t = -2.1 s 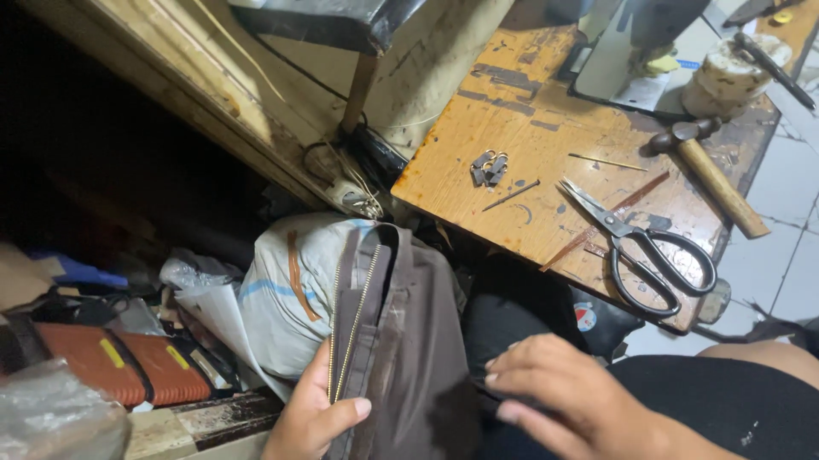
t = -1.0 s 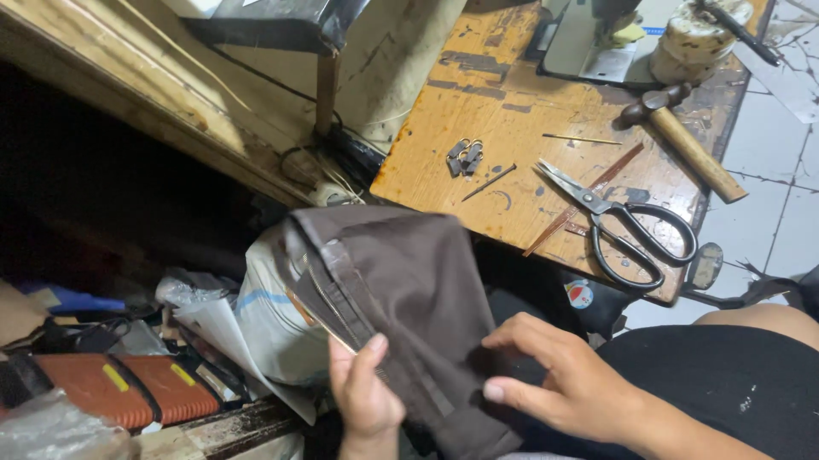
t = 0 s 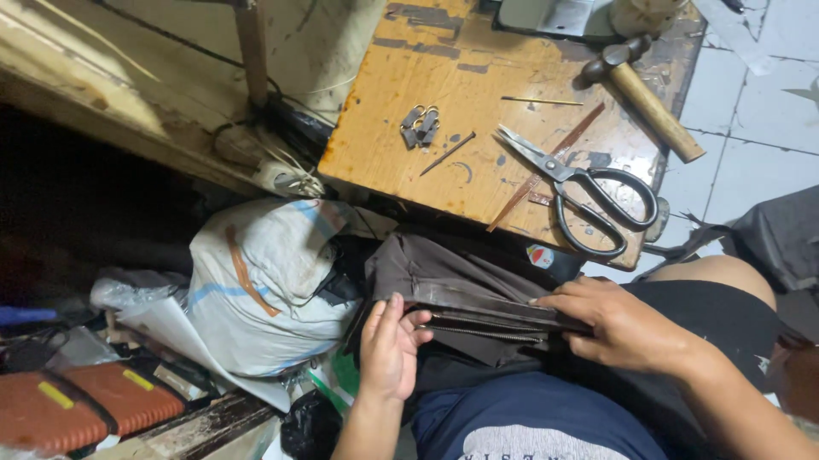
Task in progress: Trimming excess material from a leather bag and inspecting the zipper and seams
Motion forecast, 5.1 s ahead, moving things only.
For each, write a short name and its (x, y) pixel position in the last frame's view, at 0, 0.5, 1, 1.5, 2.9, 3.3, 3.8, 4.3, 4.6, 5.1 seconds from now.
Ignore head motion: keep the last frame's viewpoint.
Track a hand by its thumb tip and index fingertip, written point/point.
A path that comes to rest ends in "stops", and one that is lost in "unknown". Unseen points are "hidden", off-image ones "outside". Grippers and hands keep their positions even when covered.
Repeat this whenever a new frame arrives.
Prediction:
brown zippered bag: (463, 304) (468, 297) (482, 297) (473, 294) (481, 280) (480, 281) (483, 282) stops
black-handled scissors: (566, 175) (566, 175) (566, 175) (567, 171) (570, 359) (564, 362) (577, 359) (562, 369) stops
left hand: (397, 299)/(394, 310) (424, 301)/(424, 290) (448, 299)/(454, 285) (450, 298)/(446, 308) (487, 295)/(463, 261) (486, 302)/(451, 266) (474, 300)/(459, 272) (482, 302)/(445, 264) stops
right hand: (572, 336)/(532, 306) (580, 311)/(563, 280) (597, 310)/(582, 280) (615, 232)/(624, 204) (601, 381)/(558, 405) (592, 380)/(559, 419) (605, 380)/(568, 417) (585, 389)/(562, 427) (577, 390)/(558, 426) (575, 393)/(557, 427)

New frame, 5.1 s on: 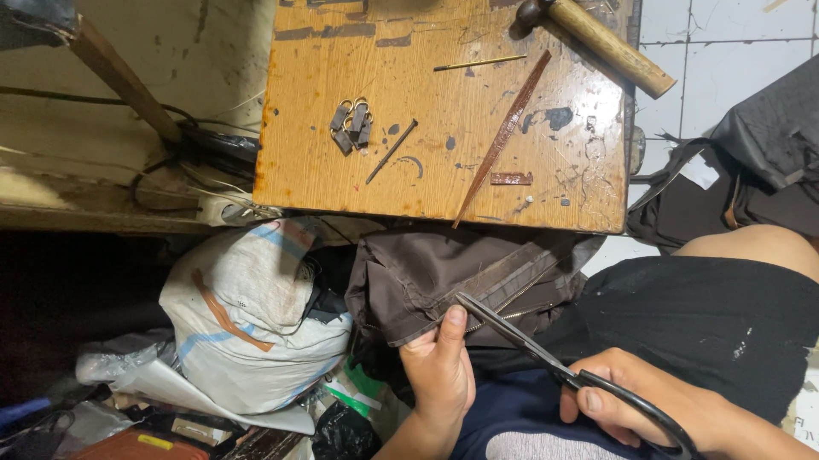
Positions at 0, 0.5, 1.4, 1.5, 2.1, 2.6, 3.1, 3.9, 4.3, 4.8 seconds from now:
left hand: (458, 310)/(412, 272) (444, 307)/(435, 280) (451, 309)/(440, 282) (451, 309)/(440, 280) (449, 310)/(444, 287) (450, 311)/(442, 283) (451, 310)/(447, 288) (441, 309)/(437, 286) (457, 311)/(424, 279) (461, 312)/(420, 278)

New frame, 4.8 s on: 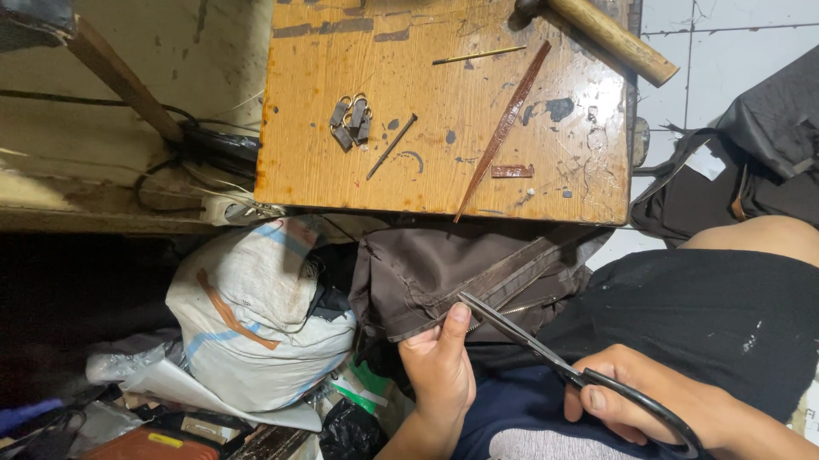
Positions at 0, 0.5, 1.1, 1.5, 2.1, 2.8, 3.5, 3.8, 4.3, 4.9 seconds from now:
black-handled scissors: (567, 369) (561, 370) (575, 369) (574, 367) (583, 358) (567, 364) (571, 365) (564, 367) (570, 368) (561, 365)
left hand: (464, 306)/(423, 273) (460, 304)/(434, 274) (463, 306)/(405, 272) (465, 305)/(414, 270) (457, 306)/(401, 272) (465, 307)/(416, 272) (465, 306)/(426, 272) (465, 308)/(420, 270) (459, 307)/(408, 270) (456, 305)/(417, 270)
right hand: (585, 397)/(575, 428) (577, 398)/(560, 417) (605, 395)/(584, 429) (601, 388)/(584, 429) (611, 384)/(576, 412) (592, 391)/(572, 420) (597, 387)/(582, 425) (581, 398)/(567, 412) (594, 392)/(579, 424) (578, 392)/(567, 417)

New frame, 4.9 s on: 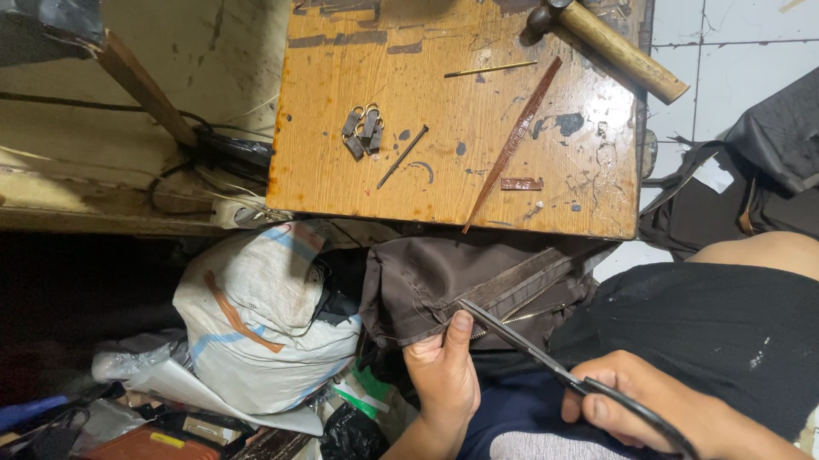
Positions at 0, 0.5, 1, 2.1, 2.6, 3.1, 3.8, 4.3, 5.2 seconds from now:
left hand: (464, 314)/(425, 278) (463, 315)/(437, 282) (466, 316)/(437, 282) (465, 316)/(447, 287) (466, 315)/(448, 287) (467, 318)/(452, 291) stops

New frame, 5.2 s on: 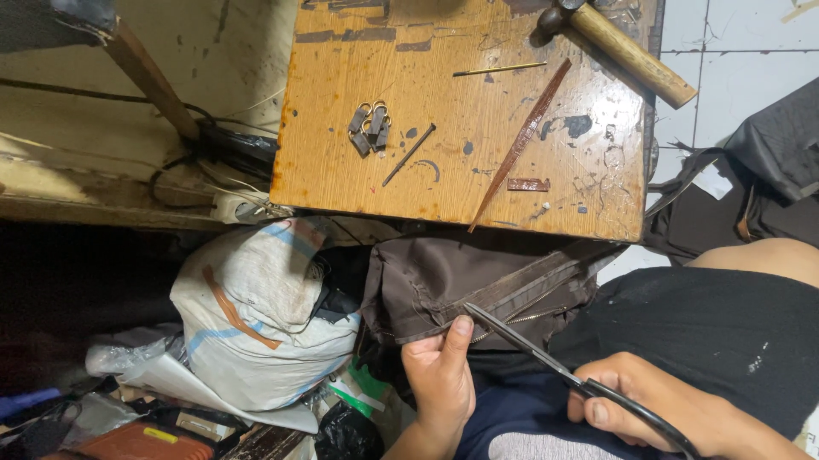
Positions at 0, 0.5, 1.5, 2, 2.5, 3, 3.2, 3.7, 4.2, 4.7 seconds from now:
black-handled scissors: (571, 378) (568, 376) (572, 377) (563, 375) (569, 378) (583, 364) (567, 380) (554, 378) (606, 275) (572, 146)
left hand: (466, 318)/(454, 293) (460, 317)/(438, 284) (458, 317)/(432, 281) (456, 317)/(432, 284) (455, 319)/(427, 282) (452, 321)/(437, 290) (452, 321)/(435, 288) (450, 319)/(424, 283) (435, 322)/(420, 289) (402, 327)/(413, 307)
right hand: (585, 410)/(585, 429) (584, 409)/(580, 427) (586, 407)/(577, 427) (577, 409)/(567, 423) (584, 410)/(576, 426) (599, 404)/(590, 409) (583, 414)/(580, 423) (567, 408)/(573, 422) (587, 328)/(616, 323) (586, 187)/(613, 154)

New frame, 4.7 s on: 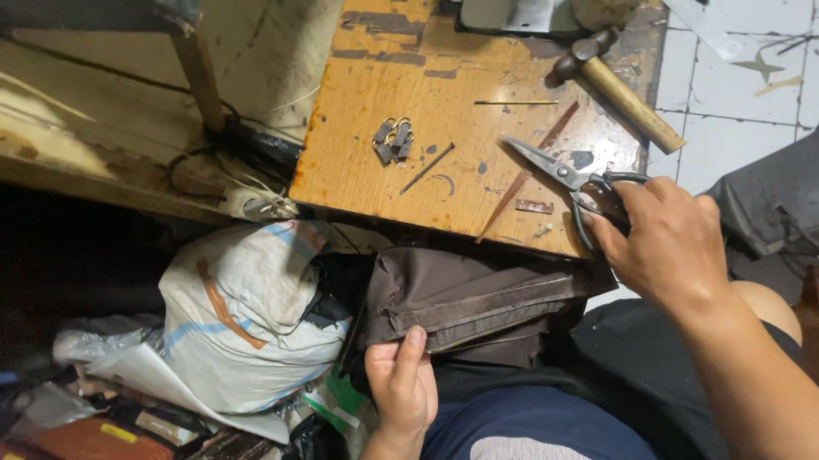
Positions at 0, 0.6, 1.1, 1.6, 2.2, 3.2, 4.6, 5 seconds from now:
brown zippered bag: (471, 307) (455, 307) (446, 298) (457, 328) (428, 374) (445, 290) (435, 293) (441, 283)
long dark nail: (427, 169) (423, 177) (433, 200) (502, 391) (539, 365) hidden hidden (530, 237)
left hand: (418, 329)/(428, 312) (403, 328)/(412, 327) (378, 325)/(390, 321) (413, 359)/(424, 325) (401, 387)/(374, 342) (480, 268)/(462, 264) (487, 295)/(469, 274) (469, 292)/(461, 296)
right hand: (592, 219)/(618, 192) (457, 195)/(425, 166) (455, 213)/(431, 197) (496, 342)/(468, 320) (462, 387)/(452, 365) (492, 314)/(506, 317) (491, 311)/(513, 239) (502, 258)/(492, 253)

